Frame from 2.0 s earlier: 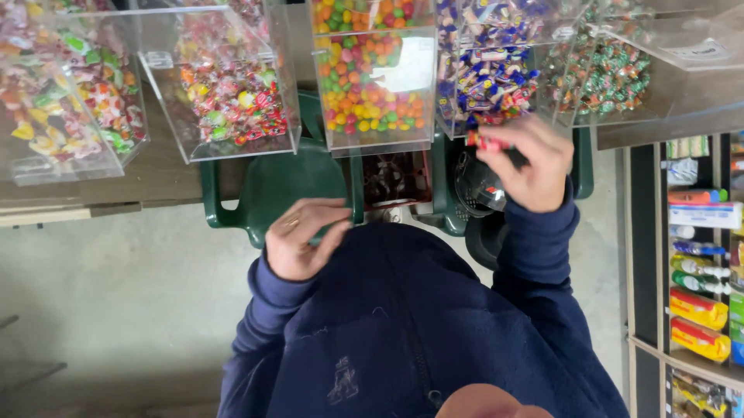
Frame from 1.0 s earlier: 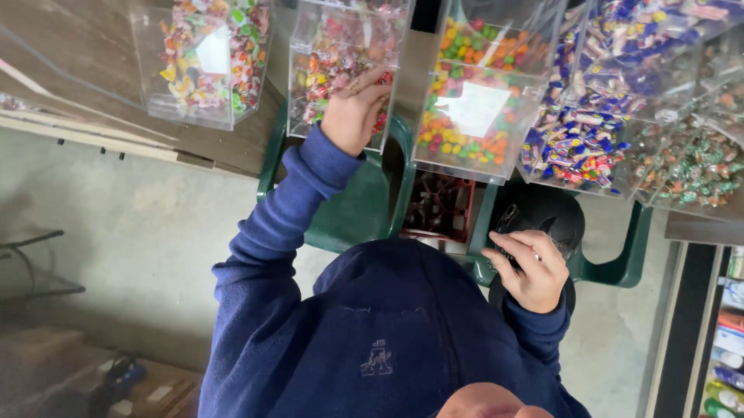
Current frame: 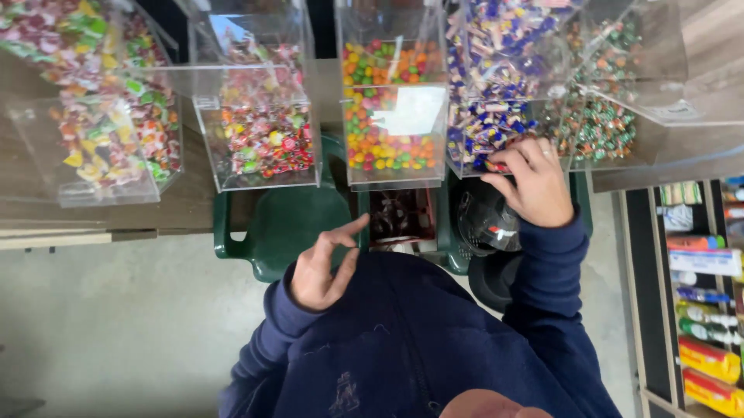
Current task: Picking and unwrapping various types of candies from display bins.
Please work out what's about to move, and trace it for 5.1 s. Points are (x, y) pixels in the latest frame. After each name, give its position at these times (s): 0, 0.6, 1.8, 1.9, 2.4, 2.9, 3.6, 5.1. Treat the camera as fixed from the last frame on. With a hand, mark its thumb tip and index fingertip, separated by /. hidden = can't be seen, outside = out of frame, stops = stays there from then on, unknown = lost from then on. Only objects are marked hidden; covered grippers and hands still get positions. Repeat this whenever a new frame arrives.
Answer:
red wrapped candy: (498, 166) (372, 258) hidden hidden hidden hidden hidden hidden
red wrapped candy: hidden hidden hidden (507, 138) (515, 142) (363, 279) hidden hidden
left hand: (350, 248)/(346, 242) (381, 271)/(388, 246) (288, 202)/(292, 183) (305, 226)/(308, 206) (349, 246)/(351, 231) (376, 251)/(395, 246) (336, 200)/(324, 167) unknown
right hand: (486, 176)/(497, 159) (382, 277)/(390, 259) (541, 151)/(539, 141) (523, 138)/(519, 125) (505, 155)/(515, 138) (384, 282)/(377, 269) (456, 251)/(467, 237) (542, 197)/(555, 186)

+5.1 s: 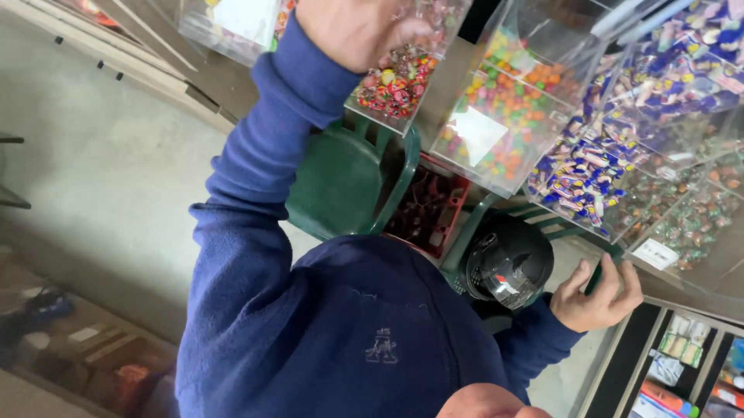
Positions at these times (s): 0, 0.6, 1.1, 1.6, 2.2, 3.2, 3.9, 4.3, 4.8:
pink and yellow wrapped candy: hidden hidden hidden hidden hidden hidden hidden (261, 70) (313, 174)
clear lid of the mixed fruit candy bin: (229, 26) (229, 26) (229, 26) (313, 55) hidden outside stops
clear lid of the round candy bin: (498, 134) (498, 134) (498, 134) (498, 134) (498, 134) (498, 134) (498, 134) (526, 169) (567, 115)
right hand: (590, 261)/(609, 258) (537, 250)/(545, 244) (377, 223)/(373, 225) (320, 123)/(308, 109) unknown

